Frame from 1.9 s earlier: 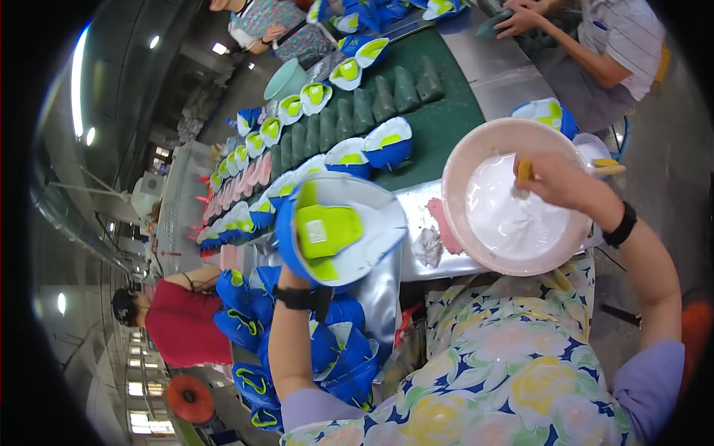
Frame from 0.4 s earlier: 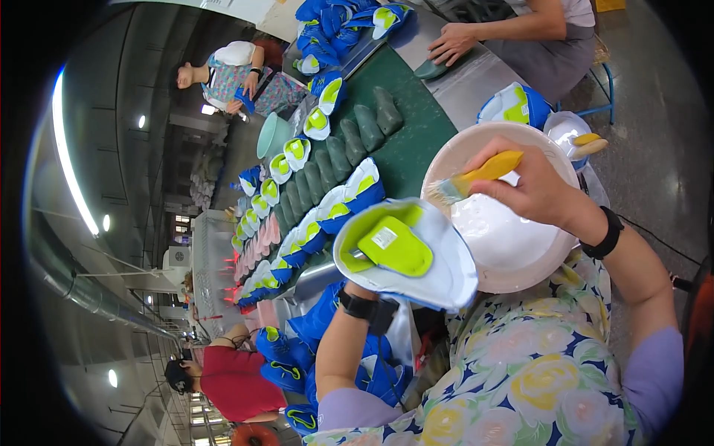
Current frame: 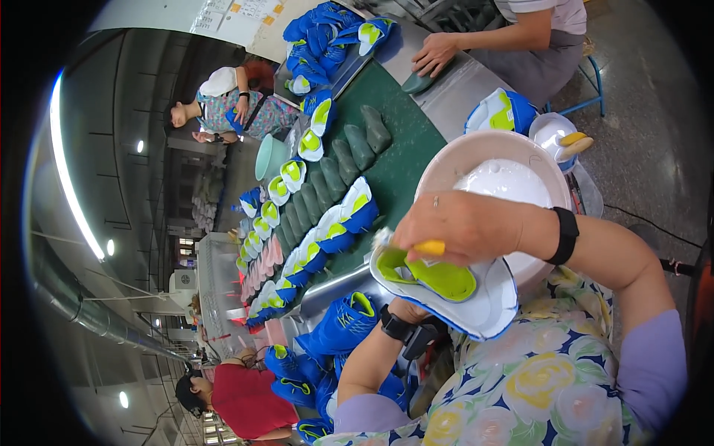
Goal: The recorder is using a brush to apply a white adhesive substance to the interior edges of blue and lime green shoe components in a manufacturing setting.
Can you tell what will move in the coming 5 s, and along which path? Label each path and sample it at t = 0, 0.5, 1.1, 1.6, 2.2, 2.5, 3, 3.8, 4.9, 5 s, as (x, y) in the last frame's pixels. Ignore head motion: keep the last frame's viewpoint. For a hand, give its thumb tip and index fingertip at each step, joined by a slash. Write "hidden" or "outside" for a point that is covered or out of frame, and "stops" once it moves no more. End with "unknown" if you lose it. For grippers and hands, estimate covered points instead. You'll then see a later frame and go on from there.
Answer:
yellow-handled glue brush: (422, 246) (469, 193) (447, 185) (497, 175) (491, 206) (516, 221) (508, 237) (514, 241) (520, 245) (520, 240)
blue and lime shoe upper: (444, 281) (413, 262) (397, 241) (349, 183) (367, 193) (362, 205) (333, 224) (333, 224) (338, 234) (338, 234)
left hand: (396, 245)/(414, 221) (377, 248)/(398, 225) (371, 232)/(399, 212) (372, 212)/(369, 202) (382, 205)/(377, 191) (380, 213)/(376, 209) (370, 212)/(364, 222) (370, 212)/(361, 229) (343, 234)/(349, 241) (335, 240)/(336, 242)
right hand: (418, 260)/(410, 247) (467, 200)/(468, 185) (455, 204)/(453, 186) (492, 180)/(500, 170) (489, 212)/(494, 200) (513, 225)/(520, 215) (508, 241)/(514, 231) (514, 245)/(519, 234) (521, 248)/(525, 239) (520, 241)/(524, 233)

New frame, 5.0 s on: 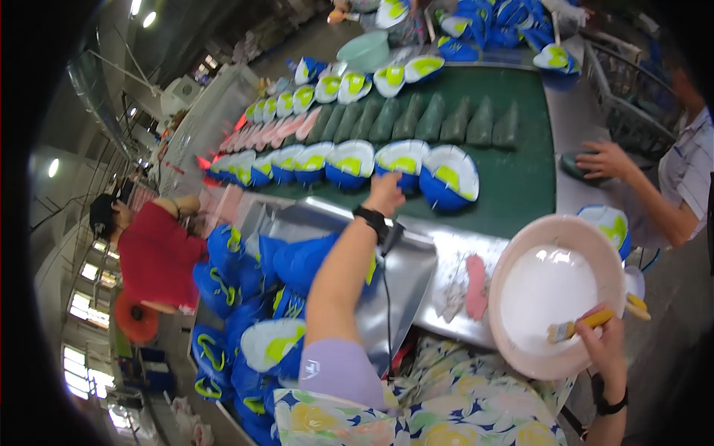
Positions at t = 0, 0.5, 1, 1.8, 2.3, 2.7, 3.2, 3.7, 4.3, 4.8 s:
yellow-handled glue brush: (580, 324) (568, 305) (538, 265) (619, 261) (590, 275) (616, 286) (598, 281) (616, 286) (612, 268) (611, 300)
blue and lime shoe upper: (307, 263) (320, 266) (338, 237) (576, 290) (545, 238) (549, 270) (530, 322) (546, 310) (536, 300) (482, 174)
left hand: (400, 171)/(393, 173) (372, 256)/(356, 236) (317, 220)/(314, 205) (526, 219)/(541, 211) (513, 244)/(515, 215) (501, 216)/(518, 200) (524, 262)/(531, 255) (518, 249)/(532, 242) (511, 235)/(518, 223) (463, 173)/(461, 165)
right hand: (581, 326)/(586, 322) (567, 308)/(575, 305) (531, 272)/(539, 267) (610, 272)/(619, 259) (593, 271)/(587, 272) (610, 292)/(620, 278) (584, 296)/(595, 282) (609, 296)/(617, 284) (601, 278)/(612, 268) (612, 302)/(617, 297)

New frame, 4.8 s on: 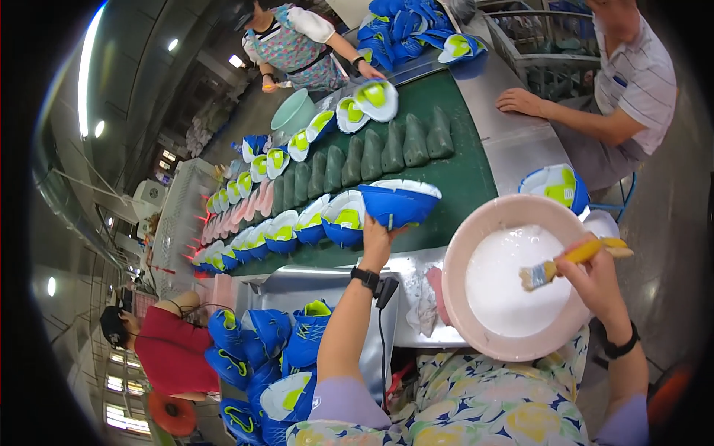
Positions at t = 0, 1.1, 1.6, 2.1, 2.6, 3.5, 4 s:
yellow-handled glue brush: (561, 263) (514, 282) (502, 289) (524, 227) (526, 244) (486, 297) (506, 262)
blue and lime shoe upper: (310, 331) (321, 328) (360, 303) (439, 278) (454, 292) (485, 318) (491, 322)
left hand: (385, 209)/(383, 201) (324, 312)/(317, 294) (344, 293)/(342, 272) (397, 234)/(403, 220) unknown
right hand: (562, 265)/(567, 257) (511, 288)/(518, 277) (506, 306)/(506, 294) (525, 240)/(530, 219) (525, 240)/(528, 240) (505, 292)/(484, 284) (499, 287)/(500, 271)

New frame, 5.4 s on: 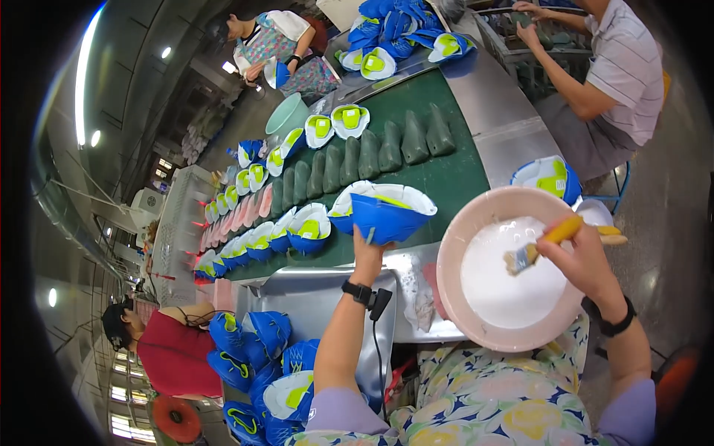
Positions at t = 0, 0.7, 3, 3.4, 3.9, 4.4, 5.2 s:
yellow-handled glue brush: (543, 245) (550, 264) (514, 245) (505, 267) (526, 208) (513, 233) (492, 316)
blue and lime shoe upper: (390, 213) (375, 221) stops
blue and lime shoe upper: hidden hidden (295, 321) (325, 300) (445, 263) (429, 234) (461, 326)
left hand: (382, 228)/(372, 213) (304, 274)/(286, 262) (280, 318)/(279, 309) (278, 276)/(296, 261) (395, 235)/(418, 219) (418, 235)/(431, 217) (417, 256)/(439, 242)
right hand: (540, 246)/(550, 237) (555, 263)/(555, 254) (511, 249)/(516, 240) (505, 284)/(504, 272) (516, 224)/(522, 208) (510, 227)/(514, 231) (494, 320)/(491, 315)

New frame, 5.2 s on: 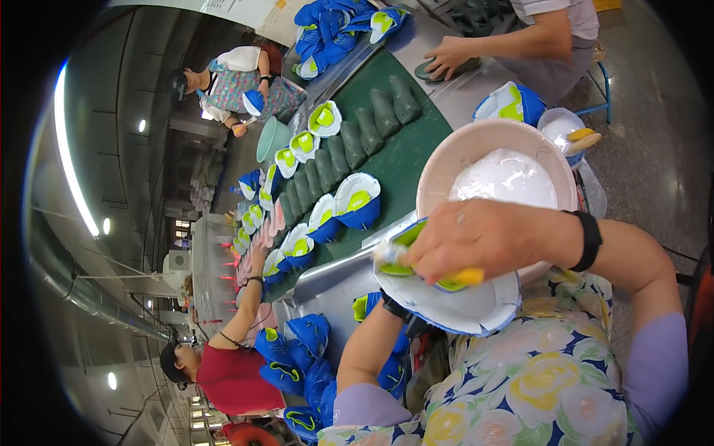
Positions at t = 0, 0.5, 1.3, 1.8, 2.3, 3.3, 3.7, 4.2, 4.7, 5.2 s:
yellow-handled glue brush: (435, 268) (453, 181) (483, 196) (480, 187) (506, 204) (479, 205) (485, 214) (486, 164) (464, 150) (467, 189)
blue and lime shoe upper: (446, 284) (445, 253) (413, 259) (379, 214) (390, 183) (363, 199) stops
blue and lime shoe upper: (368, 309) (368, 309) (368, 309) (368, 309) (368, 309) (368, 309) (351, 290) (347, 278) (397, 219) (385, 208)
left hand: (390, 229)/(414, 209) (395, 247)/(411, 208) (371, 237)/(394, 216) (364, 217)/(368, 204) (380, 207)/(370, 192) (354, 317)/(347, 299) (371, 306)/(358, 286) (323, 265)/(333, 254) (385, 230)/(394, 215) (399, 202)/(405, 186)
right hand: (442, 271)/(431, 267) (455, 195)/(458, 178) (482, 218)/(478, 202) (475, 191)/(484, 180) (503, 206)/(508, 197) (481, 211)/(484, 202) (488, 227)/(487, 216) (486, 174)/(488, 162) (454, 161)/(468, 144) (459, 183)/(472, 188)

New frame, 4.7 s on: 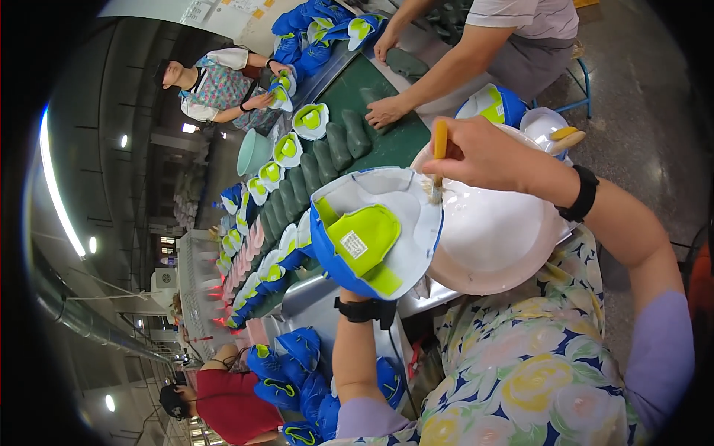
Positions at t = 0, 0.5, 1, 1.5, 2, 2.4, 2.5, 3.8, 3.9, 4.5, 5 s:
yellow-handled glue brush: (438, 158) (444, 198) (444, 206) (414, 213) (467, 193) (481, 228) (473, 206) (523, 167) (525, 173) (484, 202) (465, 228)
blue and lime shoe upper: (375, 232) (362, 221) (393, 265) (418, 269) (424, 268) (412, 262) (413, 261) (359, 190) stops
blue and lime shoe upper: hidden hidden (265, 358) (265, 358) (265, 358) (265, 358) (265, 358) (265, 358) (274, 354) (346, 318) (388, 287)
left hand: (364, 242)/(373, 226) (377, 213)/(382, 196) (348, 243)/(357, 222) (389, 253)/(398, 226) (380, 245)/(400, 223) (362, 237)/(381, 222) (366, 235)/(383, 220) (281, 287)/(252, 289) (268, 321)/(245, 328) (335, 318)/(345, 306) (378, 288)/(369, 278)
right hand: (428, 171)/(442, 152) (434, 193)/(449, 196) (445, 224)/(442, 205) (417, 232)/(414, 215) (462, 204)/(462, 191) (487, 233)/(476, 225) (477, 223)/(473, 211) (528, 158)/(526, 151) (530, 167)/(527, 158) (484, 201)/(488, 196) (472, 239)/(469, 228)

